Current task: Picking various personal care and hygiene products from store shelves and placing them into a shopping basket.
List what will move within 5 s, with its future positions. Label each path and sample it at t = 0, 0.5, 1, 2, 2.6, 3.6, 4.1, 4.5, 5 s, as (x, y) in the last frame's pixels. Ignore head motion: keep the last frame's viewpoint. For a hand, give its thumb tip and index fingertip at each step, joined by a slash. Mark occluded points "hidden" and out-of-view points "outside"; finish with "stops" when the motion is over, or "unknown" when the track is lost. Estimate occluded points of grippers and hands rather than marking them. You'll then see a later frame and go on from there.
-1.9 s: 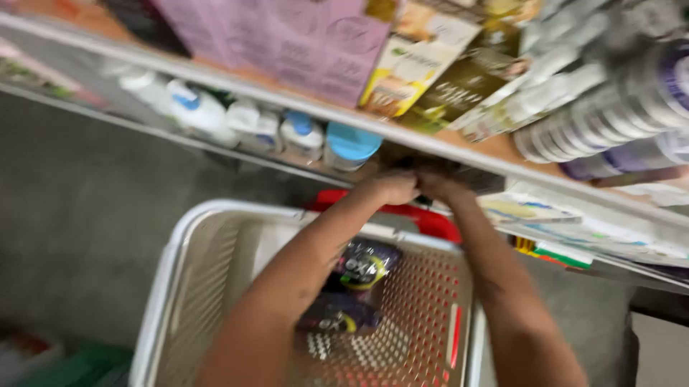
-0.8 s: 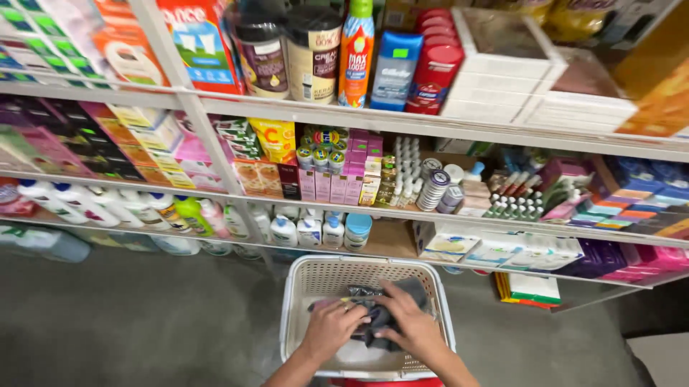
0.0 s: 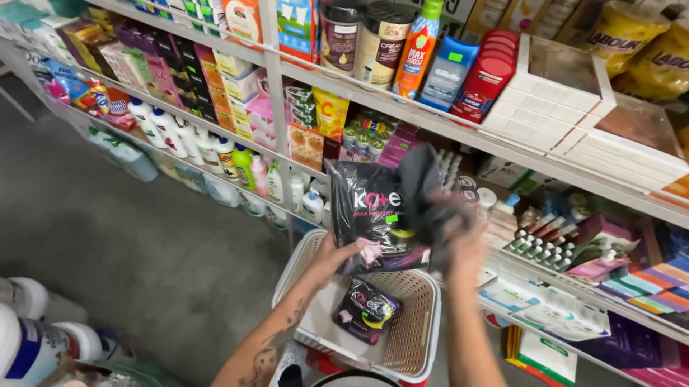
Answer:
black and purple Kotex pack: (379, 218) (365, 217) (371, 217) (388, 213) (403, 231) (400, 262) (371, 264) (370, 262) (367, 248)
dark grey cloth: (433, 206) (385, 242) (323, 190) (359, 215) (393, 232) (466, 267) (400, 247) (387, 237) (367, 249)
left hand: (360, 245)/(358, 229) (361, 261)/(358, 236) (329, 240)/(331, 222) (349, 231)/(363, 227) (387, 245)/(393, 237) (375, 245)/(380, 241) (367, 221)/(394, 231) (360, 254)/(373, 239) (362, 236)/(388, 236)
right hand: (448, 227)/(444, 197) (390, 241)/(398, 208) (324, 201)/(330, 159) (350, 242)/(355, 207) (388, 256)/(395, 222) (459, 260)/(452, 250) (399, 261)/(412, 239) (374, 254)/(372, 213) (348, 265)/(381, 227)

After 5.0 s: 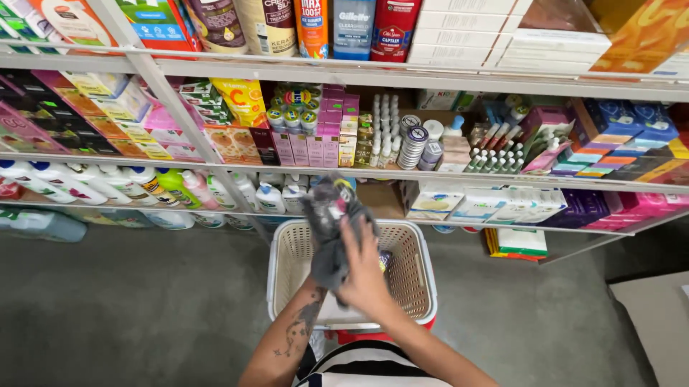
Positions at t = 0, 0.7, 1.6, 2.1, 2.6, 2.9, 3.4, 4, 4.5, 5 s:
black and purple Kotex pack: (336, 220) (368, 221) (353, 240) (358, 236) (339, 193) (322, 194) (350, 220) (356, 216) (329, 206) (360, 207)
dark grey cloth: (339, 249) (419, 233) (423, 187) (392, 191) (348, 246) (412, 213) (384, 179) (401, 180) (388, 207) (401, 215)
left hand: (328, 228)/(354, 215) (337, 202)/(338, 198) (325, 217)/(326, 228) (330, 217)/(335, 228) (288, 194)/(299, 196) (282, 193)/(289, 196) (319, 206)/(325, 216) (319, 203)/(324, 206) (280, 192)/(292, 194) (330, 208)/(327, 192)
right hand: (327, 272)/(344, 221) (420, 221)/(421, 214) (440, 173)/(445, 174) (386, 193)/(394, 166) (332, 268)/(323, 239) (411, 215)/(424, 187) (375, 183)/(377, 158) (402, 181)/(396, 181) (391, 206)/(387, 202) (404, 212)/(378, 209)

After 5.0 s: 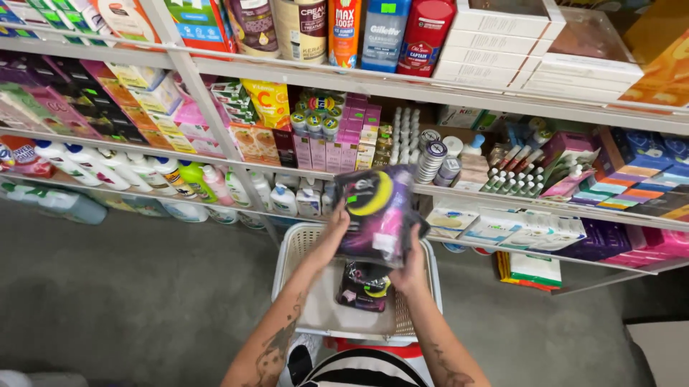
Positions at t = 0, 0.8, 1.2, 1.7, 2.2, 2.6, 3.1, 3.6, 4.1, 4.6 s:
black and purple Kotex pack: (375, 215) (352, 223) (380, 241) (367, 224) (362, 195) (358, 195) (379, 220) (363, 216) (369, 269) (371, 275)
dark grey cloth: (413, 228) (391, 201) (412, 208) (405, 196) (381, 239) (368, 256) (365, 220) (368, 223) (401, 261) (381, 308)
left hand: (345, 213)/(344, 198) (338, 238)/(354, 230) (351, 242)/(349, 212) (354, 219)/(347, 206) (328, 208)/(327, 199) (326, 212)/(337, 208) (353, 231)/(341, 213) (350, 237)/(339, 221) (355, 270)/(346, 224) (370, 280)/(374, 271)
right hand: (417, 225)/(391, 219) (383, 189)/(395, 161) (407, 200)/(411, 180) (396, 202)/(382, 173) (361, 260)/(351, 226) (363, 257)/(388, 230) (373, 232)/(375, 201) (359, 237)/(374, 214) (387, 258)/(386, 244) (390, 302)/(406, 255)

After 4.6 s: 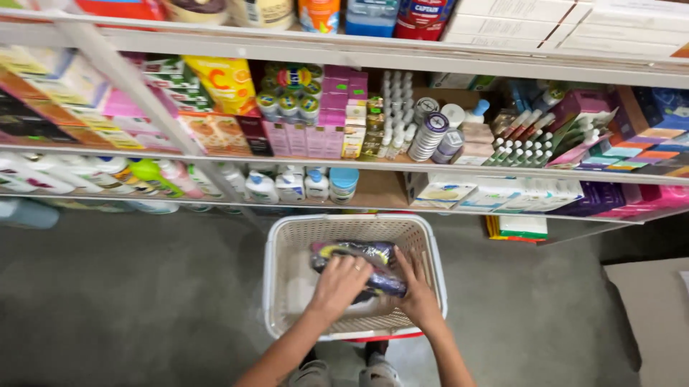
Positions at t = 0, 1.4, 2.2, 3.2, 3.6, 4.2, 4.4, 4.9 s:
black and purple Kotex pack: (361, 269) (403, 188) hidden (405, 186) stops
black and purple Kotex pack: (355, 277) (355, 277) (355, 277) (360, 268) (357, 276) (329, 194) (296, 209) (294, 178)
dark grey cloth: (364, 293) (364, 293) (364, 293) (357, 306) (378, 314) (296, 246) (303, 188) (313, 171)
left hand: (360, 279)/(364, 269) (365, 200)/(363, 198) (362, 195)/(366, 195) (354, 274)/(333, 253) (350, 268)/(337, 268) (297, 216)/(301, 204) (267, 216)/(281, 220) (244, 188)/(261, 176)
right hand: (385, 299)/(398, 247) (410, 209)/(412, 208) (393, 209)/(395, 200) (367, 319)/(350, 309) (373, 320)/(374, 312) (285, 248)/(284, 209) (303, 175)/(319, 138) (323, 151)/(331, 118)

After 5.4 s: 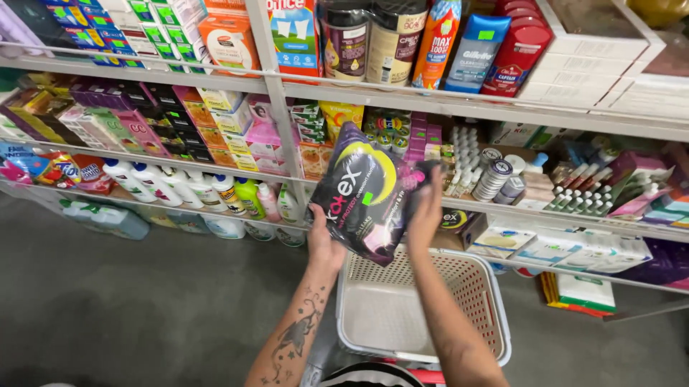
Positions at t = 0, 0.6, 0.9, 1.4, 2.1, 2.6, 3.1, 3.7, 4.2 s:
black and purple Kotex pack: (366, 196) (383, 221) (414, 237) (415, 225) (419, 221) (414, 237) (411, 222) (421, 228) (431, 220)
dark grey cloth: (420, 193) (436, 229) (464, 237) (463, 250) (407, 250) (427, 212) (441, 241) (429, 218) (480, 264)
left hand: (313, 203)/(333, 190) (338, 199)/(348, 201) (368, 191)/(371, 192) (390, 225)/(397, 215) (382, 232)/(402, 226) (383, 228)/(395, 225) (369, 220)/(388, 213) (384, 219)/(399, 217) (387, 208)/(374, 205)
right hand: (427, 189)/(437, 168) (415, 216)/(425, 183) (438, 238)/(445, 214) (452, 239)/(454, 213) (401, 238)/(419, 200) (426, 207)/(424, 184) (462, 216)/(454, 201) (443, 197)/(442, 176) (469, 228)/(461, 211)

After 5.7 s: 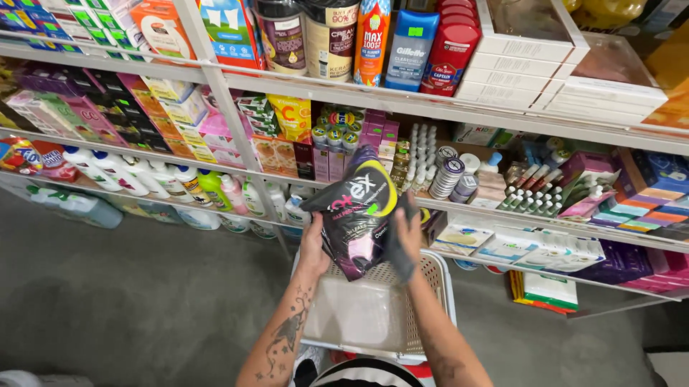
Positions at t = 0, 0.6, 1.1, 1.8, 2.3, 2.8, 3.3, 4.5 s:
black and purple Kotex pack: (355, 213) (361, 211) (362, 250) (423, 255) (421, 238) (417, 236) (415, 241) (423, 233)
dark grey cloth: (401, 242) (388, 267) (402, 277) (392, 315) stops
left hand: (315, 211)/(332, 204) (351, 214)/(331, 191) (358, 251)/(339, 214) (392, 263)/(386, 241) (396, 239)/(388, 227) (393, 232)/(389, 234) (394, 236)/(394, 238) (384, 231)/(382, 239)
right hand: (392, 214)/(406, 193) (391, 231)/(400, 227) (395, 249)/(402, 227) (452, 280)/(456, 264) (443, 252)/(446, 239) (439, 247)/(450, 242) (429, 245)/(440, 233) (418, 246)/(422, 239)

